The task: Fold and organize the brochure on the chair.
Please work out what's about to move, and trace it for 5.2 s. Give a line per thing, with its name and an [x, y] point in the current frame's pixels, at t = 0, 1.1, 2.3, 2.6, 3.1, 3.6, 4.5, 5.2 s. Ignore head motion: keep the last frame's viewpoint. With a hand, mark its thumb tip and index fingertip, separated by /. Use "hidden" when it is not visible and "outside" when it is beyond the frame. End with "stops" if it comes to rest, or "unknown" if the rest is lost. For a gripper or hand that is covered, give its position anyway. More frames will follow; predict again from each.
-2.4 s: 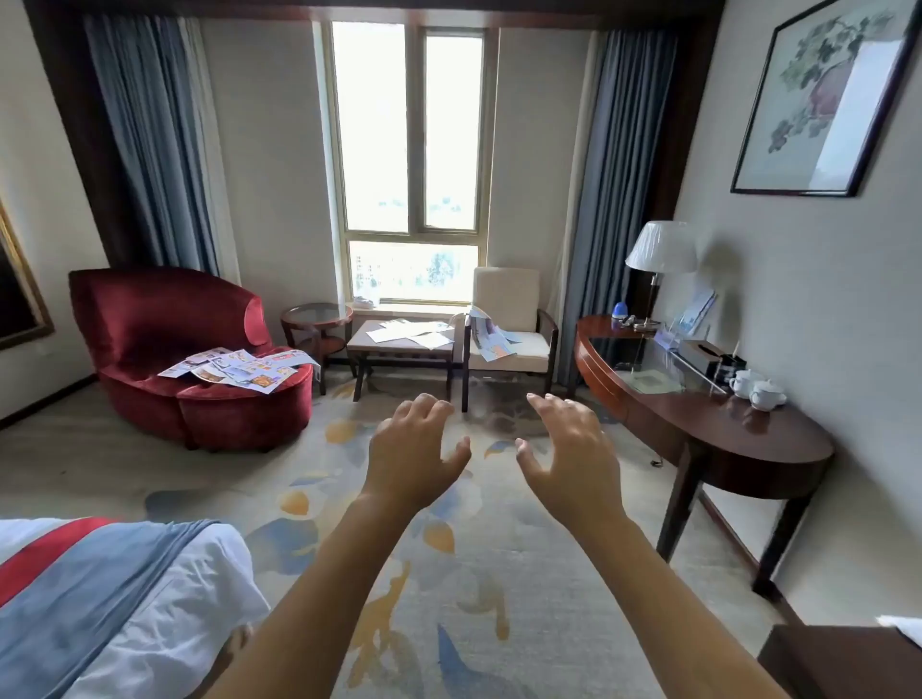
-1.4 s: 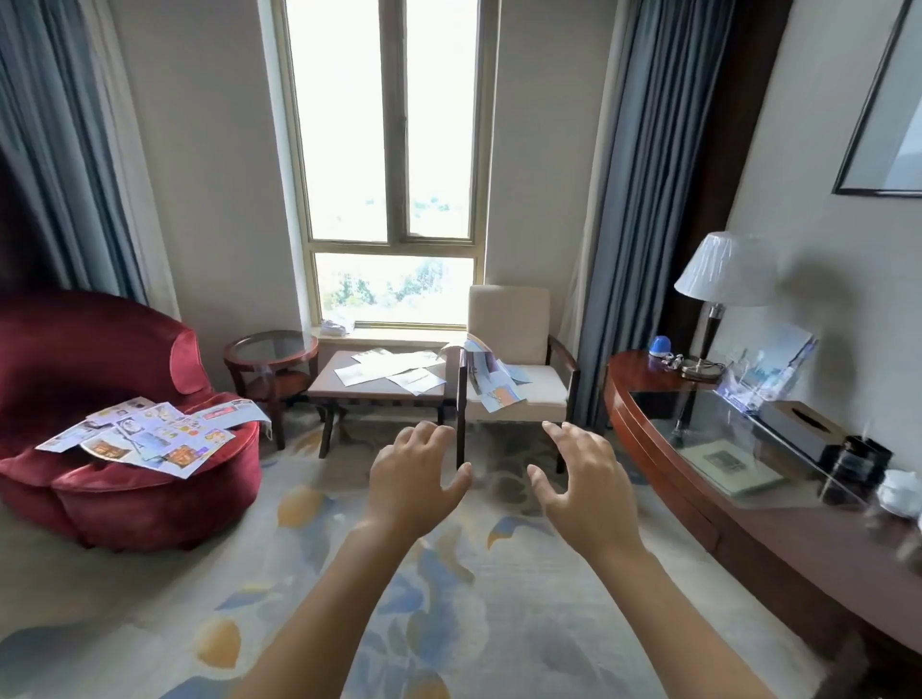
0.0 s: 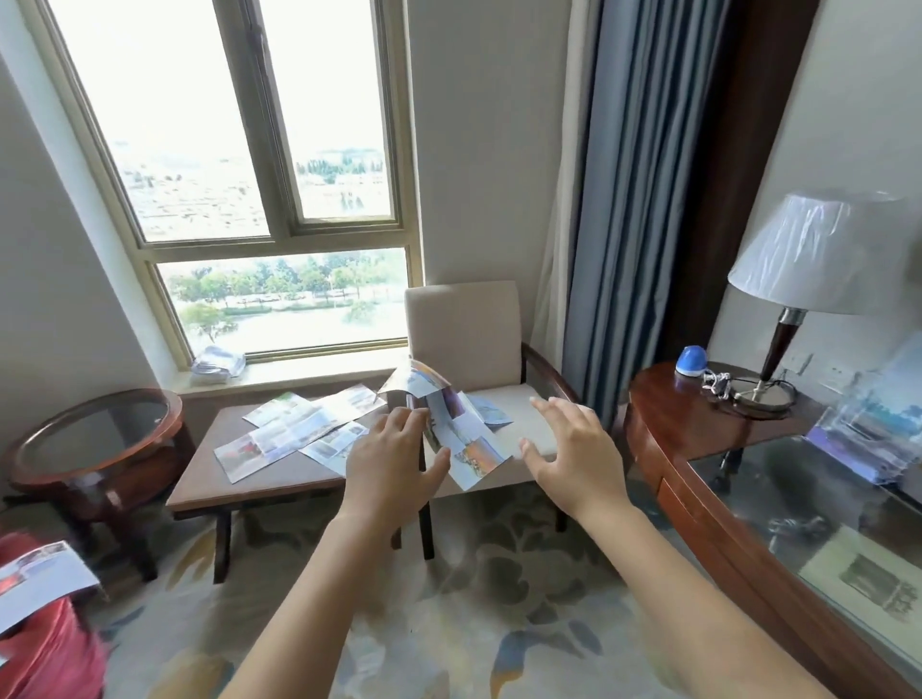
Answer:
fold-out brochure with colorful fields cover: [449, 421] [449, 421] [449, 421] [433, 418] [442, 402] [462, 382] [448, 412] [457, 393]
left hand: [451, 443]/[429, 404] [447, 296]/[439, 284] [464, 405]/[464, 405] [465, 433]/[471, 430] [488, 410]/[474, 405] [498, 383]/[486, 377] [511, 418]/[491, 414] [498, 401]/[480, 401]
right hand: [524, 439]/[536, 399] [493, 306]/[499, 293] [491, 409]/[487, 401] [489, 440]/[489, 434] [498, 413]/[494, 413] [518, 377]/[510, 378] [511, 399]/[507, 398] [503, 380]/[504, 381]

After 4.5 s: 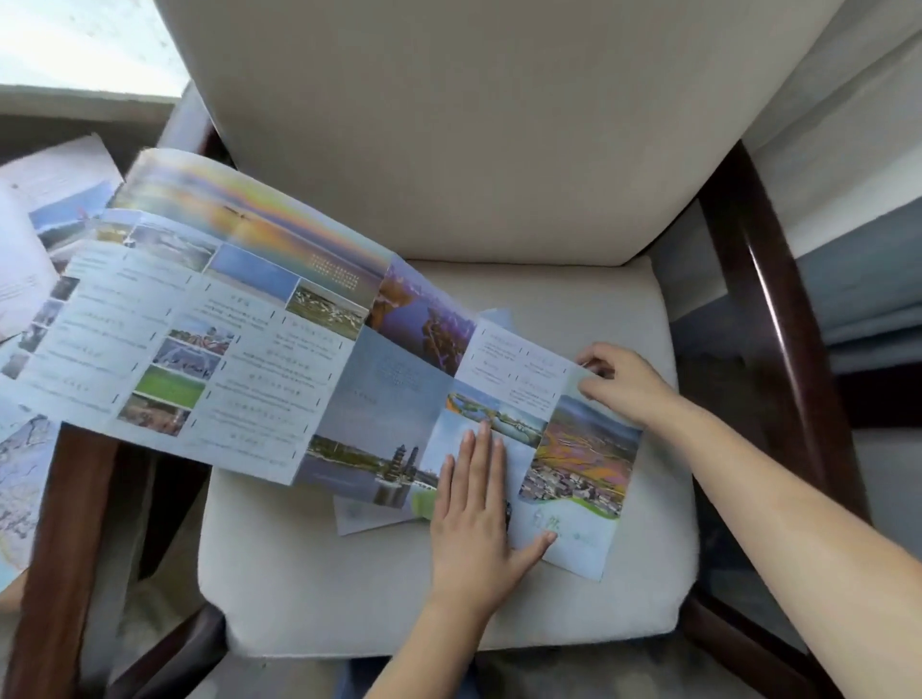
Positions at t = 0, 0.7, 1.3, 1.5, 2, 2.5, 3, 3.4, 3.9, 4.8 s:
fold-out brochure with colorful fields cover: [353, 382] [380, 361] [359, 350] [361, 334] [307, 330] [392, 414] [444, 447] [452, 424] [618, 439] [619, 431]
pale blue illustrated booklet: [367, 516] [367, 516] [367, 516] [367, 516] [367, 516] [367, 516] [367, 516] [367, 516] [367, 516] [418, 409]
left hand: [555, 524]/[492, 441] [528, 537]/[449, 492] [505, 527]/[521, 562] [483, 542]/[448, 604] [537, 514]/[557, 462] [526, 521]/[516, 470] [457, 478]/[387, 417] [484, 493]/[458, 433] [585, 437]/[572, 450] [416, 422]/[385, 389]
right hand: [581, 387]/[569, 378] [584, 346]/[586, 340] [586, 345]/[588, 330] [628, 344]/[628, 320] [654, 380]/[712, 328] [560, 467]/[554, 464] [503, 443]/[519, 423] [489, 456]/[442, 440] [653, 455]/[666, 422] [502, 422]/[507, 382]

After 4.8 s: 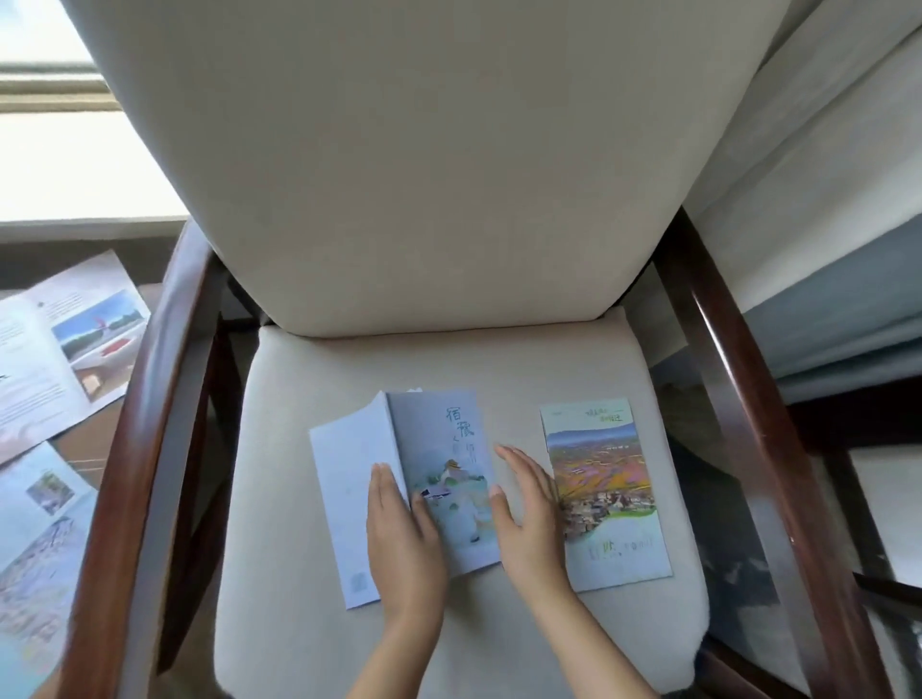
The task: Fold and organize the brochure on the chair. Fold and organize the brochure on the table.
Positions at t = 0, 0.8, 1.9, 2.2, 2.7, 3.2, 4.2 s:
fold-out brochure with colorful fields cover: [605, 490] [605, 490] [576, 488] [480, 504] [479, 501] [419, 513] [419, 513]
pale blue illustrated booklet: [411, 490] [483, 504] [476, 512] [528, 471] [526, 459] [452, 605] hidden
left hand: [414, 496]/[383, 465] [474, 534]/[434, 478] [446, 502]/[421, 466] [465, 529]/[431, 473] [458, 527]/[432, 473] outside/[39, 476] outside
right hand: [495, 487]/[496, 449] [503, 512]/[538, 482] [605, 517]/[617, 492] [511, 530]/[529, 500] [501, 530]/[530, 490] [225, 481]/[205, 424] outside

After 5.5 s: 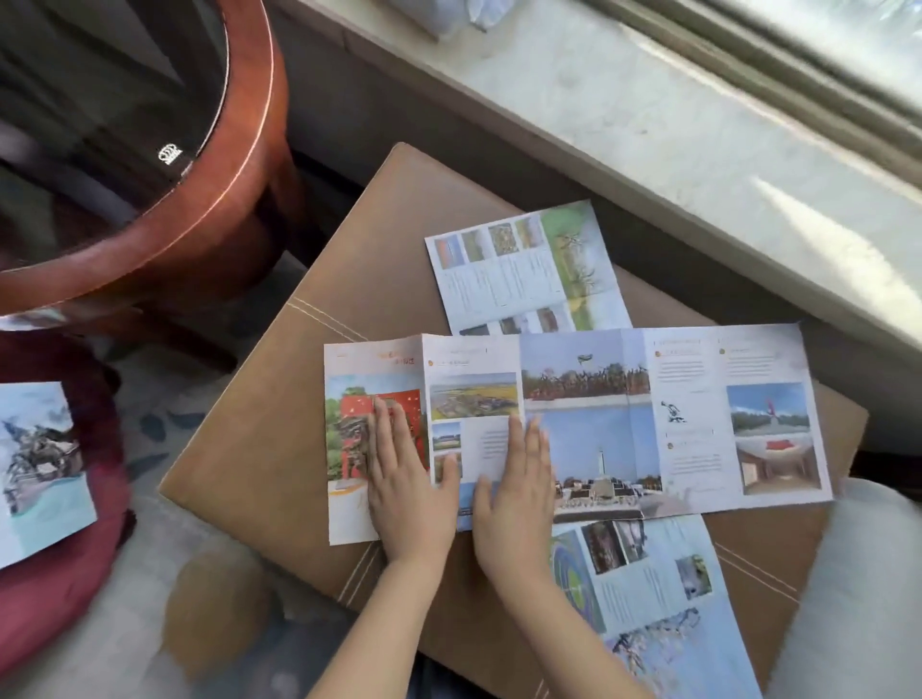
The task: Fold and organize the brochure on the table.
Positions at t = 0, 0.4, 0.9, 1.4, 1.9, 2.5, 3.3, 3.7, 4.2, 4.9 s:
white brochure with red monument cover: [576, 428] [592, 446] [600, 452] [553, 445] [551, 477] [376, 426] [346, 446] stops
blue brochure with blossom cover: [612, 540] [612, 540] [612, 540] [612, 540] [612, 540] [612, 540] [546, 448] [539, 448] [526, 432] [538, 436]
left hand: [447, 451]/[391, 403] [481, 442]/[475, 381] [510, 454]/[496, 395] [496, 441]/[485, 387] [539, 459]/[519, 423] [334, 400]/[327, 377] [424, 387]/[433, 343] [543, 516]/[574, 456] [579, 533]/[574, 454] [600, 547]/[588, 478]
right hand: [489, 472]/[519, 411] [519, 442]/[501, 426] [560, 454]/[628, 426] [550, 463]/[549, 436] [584, 507]/[596, 489] [405, 445]/[430, 431] [473, 503]/[512, 434] [604, 522]/[574, 480] outside [687, 596]/[750, 604]

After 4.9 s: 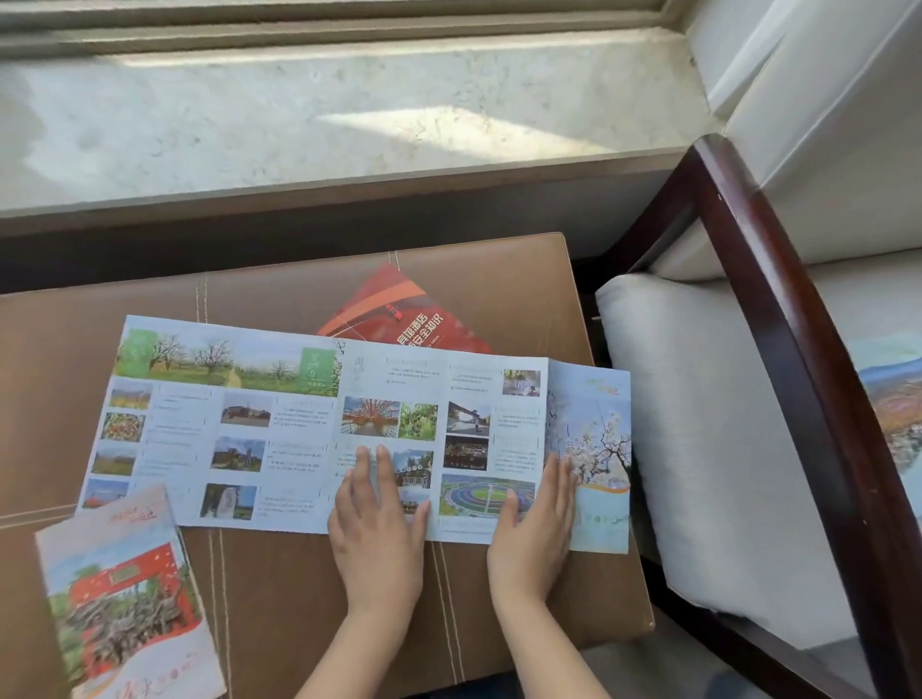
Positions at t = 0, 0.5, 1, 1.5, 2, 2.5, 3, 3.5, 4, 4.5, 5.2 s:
white brochure with red monument cover: [127, 605] [127, 605] [127, 605] [127, 605] [127, 605] [127, 605] [127, 605] [118, 419] [144, 388] stops
blue brochure with blossom cover: [360, 440] [275, 433] [278, 429] [315, 431] [377, 445] [315, 494] [157, 625] [159, 526] [189, 486] [176, 494] [176, 494]
red fire safety leaflet: [403, 320] [403, 320] [403, 320] [403, 320] [403, 320] [403, 320] [403, 320] [403, 320] [403, 320] [393, 431] [355, 449]
left hand: [424, 505]/[378, 458] [346, 447]/[374, 436] [363, 466]/[302, 425] [343, 448]/[301, 408] [326, 466]/[317, 442] [248, 471]/[254, 490] [111, 640]/[72, 630] [110, 527]/[93, 549] [147, 484]/[74, 479] [370, 514]/[364, 472] [358, 512]/[336, 452]
right hand: [512, 487]/[559, 454] [373, 488]/[391, 443] [409, 458]/[439, 443] [400, 451]/[404, 410] [399, 457]/[429, 420] [333, 482]/[337, 490] [184, 611]/[218, 555] [179, 518]/[188, 481] [326, 443]/[307, 409] [402, 501]/[433, 452] [448, 464]/[477, 422]

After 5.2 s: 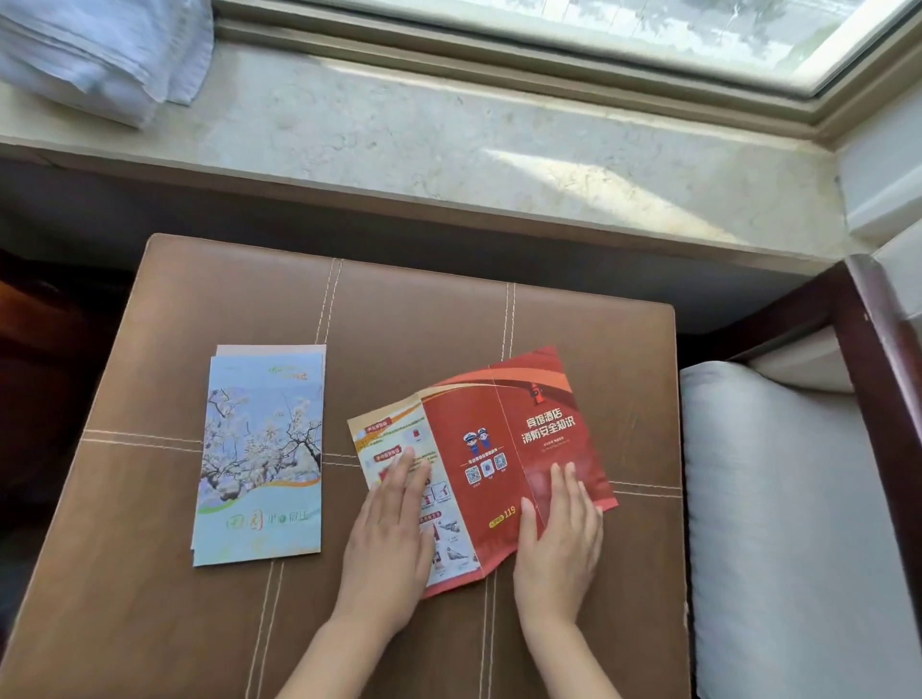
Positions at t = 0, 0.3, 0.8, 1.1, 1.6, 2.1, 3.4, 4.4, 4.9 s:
white brochure with red monument cover: [269, 350] [269, 350] [269, 350] [269, 350] [269, 350] [269, 350] [269, 350] [394, 370] hidden
blue brochure with blossom cover: [262, 455] [262, 455] [262, 455] [262, 455] [262, 455] [262, 455] [262, 455] [432, 395] [464, 380]
red fire safety leaflet: [483, 464] [480, 460] [490, 473] [476, 489] [489, 497] [469, 502] [367, 459] [372, 419] [411, 418]
left hand: [428, 522]/[423, 458] [459, 492]/[407, 437] [462, 449]/[463, 429] [475, 458]/[477, 438] [435, 469]/[438, 450] [438, 475]/[453, 462] [342, 459]/[312, 428] [338, 425]/[328, 401] [382, 425]/[373, 419]
right hand: [522, 499]/[558, 466] [490, 503]/[557, 465] [543, 495]/[583, 467] [557, 484]/[547, 467] [572, 504]/[558, 492] [500, 489]/[504, 482] [385, 472]/[396, 457] [390, 431]/[396, 396] [412, 441]/[431, 402]

